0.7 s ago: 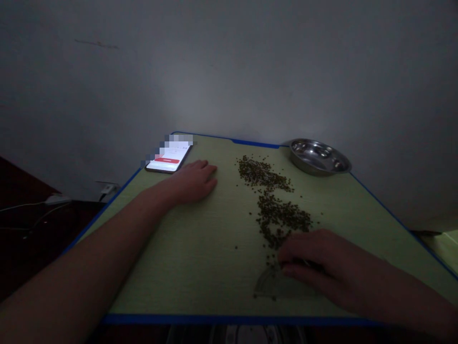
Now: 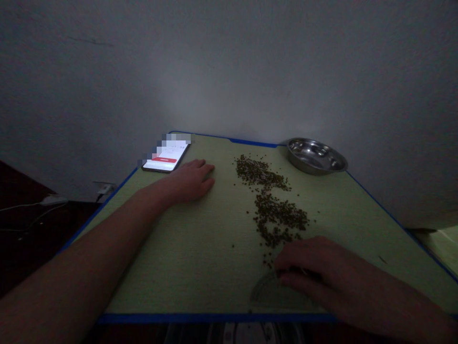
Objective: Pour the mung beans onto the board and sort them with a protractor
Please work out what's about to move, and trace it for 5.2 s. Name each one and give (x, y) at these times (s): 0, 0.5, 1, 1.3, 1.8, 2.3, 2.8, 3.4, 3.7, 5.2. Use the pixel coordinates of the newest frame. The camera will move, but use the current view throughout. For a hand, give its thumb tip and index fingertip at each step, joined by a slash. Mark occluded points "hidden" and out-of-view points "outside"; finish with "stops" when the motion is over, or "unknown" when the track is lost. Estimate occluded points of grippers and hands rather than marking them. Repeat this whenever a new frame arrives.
clear plastic protractor: (282, 291) (303, 266) (300, 290) (304, 288) (300, 265) (297, 294) (294, 263) (296, 271) (288, 277) (301, 259)
right hand: (280, 281)/(278, 285) (301, 253)/(296, 261) (297, 274)/(292, 278) (301, 274)/(297, 278) (294, 251)/(293, 261) (296, 281)/(294, 288) (290, 248)/(288, 257) (294, 261)/(291, 269) (284, 265)/(280, 270) (296, 245)/(295, 254)

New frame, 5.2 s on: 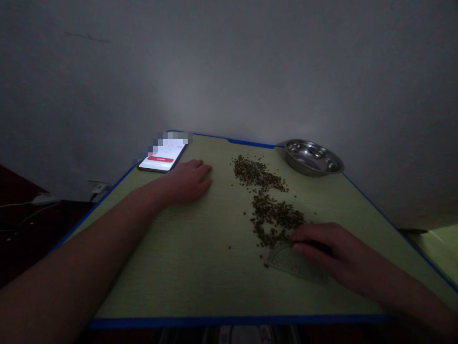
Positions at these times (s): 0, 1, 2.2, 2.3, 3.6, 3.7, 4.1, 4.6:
clear plastic protractor: (297, 261) (295, 258) (258, 239) (246, 233) (297, 259) (290, 275) (292, 294) (293, 287)
right hand: (292, 246)/(291, 256) (290, 242)/(291, 254) (254, 233)/(259, 242) (242, 223)/(248, 232) (290, 245)/(291, 254) (285, 258)/(287, 268) (288, 277)/(287, 287) (289, 272)/(290, 280)

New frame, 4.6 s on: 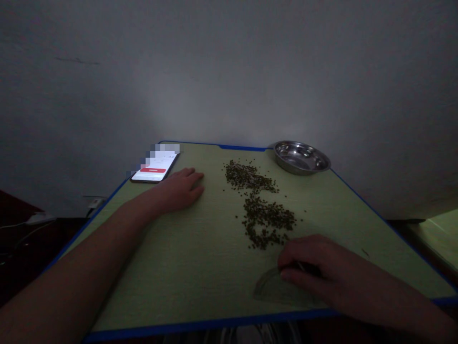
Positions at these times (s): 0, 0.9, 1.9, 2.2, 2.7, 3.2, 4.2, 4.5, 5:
clear plastic protractor: (285, 286) (261, 232) (244, 168) (206, 170) (209, 198) (246, 225) (276, 211) (276, 216) (275, 227)
pile of mung beans: (261, 201) (254, 193) (255, 188) (252, 183) stops
left hand: (203, 187)/(203, 176) (200, 187)/(201, 176) (187, 174)/(194, 168) (178, 155)/(183, 153) (178, 158)/(185, 157) (187, 165)/(194, 166) (206, 178)/(205, 186) stops
right hand: (281, 271)/(283, 279) (260, 225)/(263, 229) (252, 162)/(245, 165) (209, 163)/(203, 167) (214, 194)/(205, 198) (262, 225)/(246, 233) (278, 201)/(272, 205) (276, 205)/(271, 210) (275, 217)/(269, 222)

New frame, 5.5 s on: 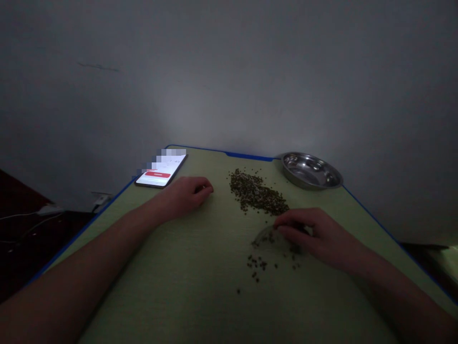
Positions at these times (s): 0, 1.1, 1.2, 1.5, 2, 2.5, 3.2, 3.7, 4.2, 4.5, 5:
clear plastic protractor: (277, 240) (274, 241) (270, 241) (271, 236) (257, 249) (237, 246) (228, 212) (247, 213) (239, 234) (260, 217) (266, 219)
right hand: (280, 229)/(273, 233) (275, 230)/(268, 234) (273, 229)/(266, 235) (272, 222)/(267, 228) (253, 235)/(248, 241) (239, 232)/(234, 238) (230, 202)/(230, 205) (249, 206)/(250, 209) (240, 224)/(238, 228) (260, 207)/(261, 213) (267, 209)/(268, 214)

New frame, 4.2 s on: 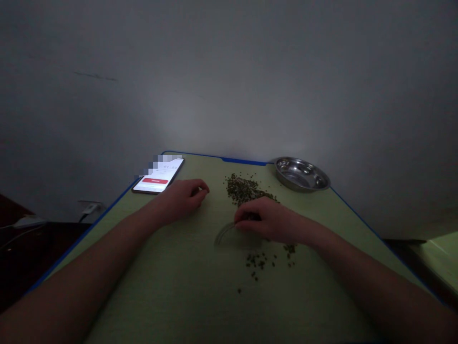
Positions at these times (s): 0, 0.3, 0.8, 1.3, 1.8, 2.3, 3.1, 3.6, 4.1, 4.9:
clear plastic protractor: (237, 236) (257, 220) (262, 221) (265, 234) (271, 242) (284, 248) (277, 238) (271, 234) (263, 250) (267, 257)
right hand: (238, 227)/(236, 231) (256, 210)/(257, 215) (263, 212)/(264, 216) (264, 224)/(265, 228) (269, 231)/(272, 237) (283, 236)/(286, 243) (277, 228)/(277, 235) (270, 224)/(272, 229) (263, 238)/(265, 243) (267, 246)/(268, 251)

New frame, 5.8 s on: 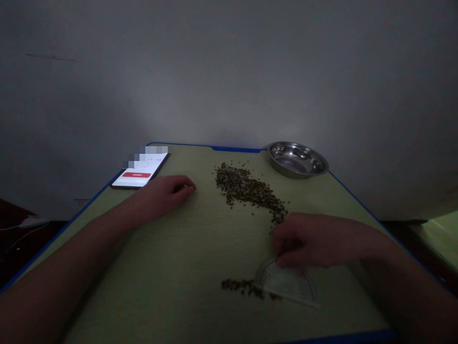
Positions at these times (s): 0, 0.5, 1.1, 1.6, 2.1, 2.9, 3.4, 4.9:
clear plastic protractor: (288, 281) (284, 287) (268, 312) (263, 324) (302, 269) (317, 289) (322, 288) (277, 299)
right hand: (283, 264)/(287, 267) (281, 269)/(291, 271) (267, 292)/(277, 294) (261, 307)/(268, 305) (297, 258)/(313, 262) (314, 274)/(330, 279) (316, 270)/(339, 285) (274, 279)/(283, 288)

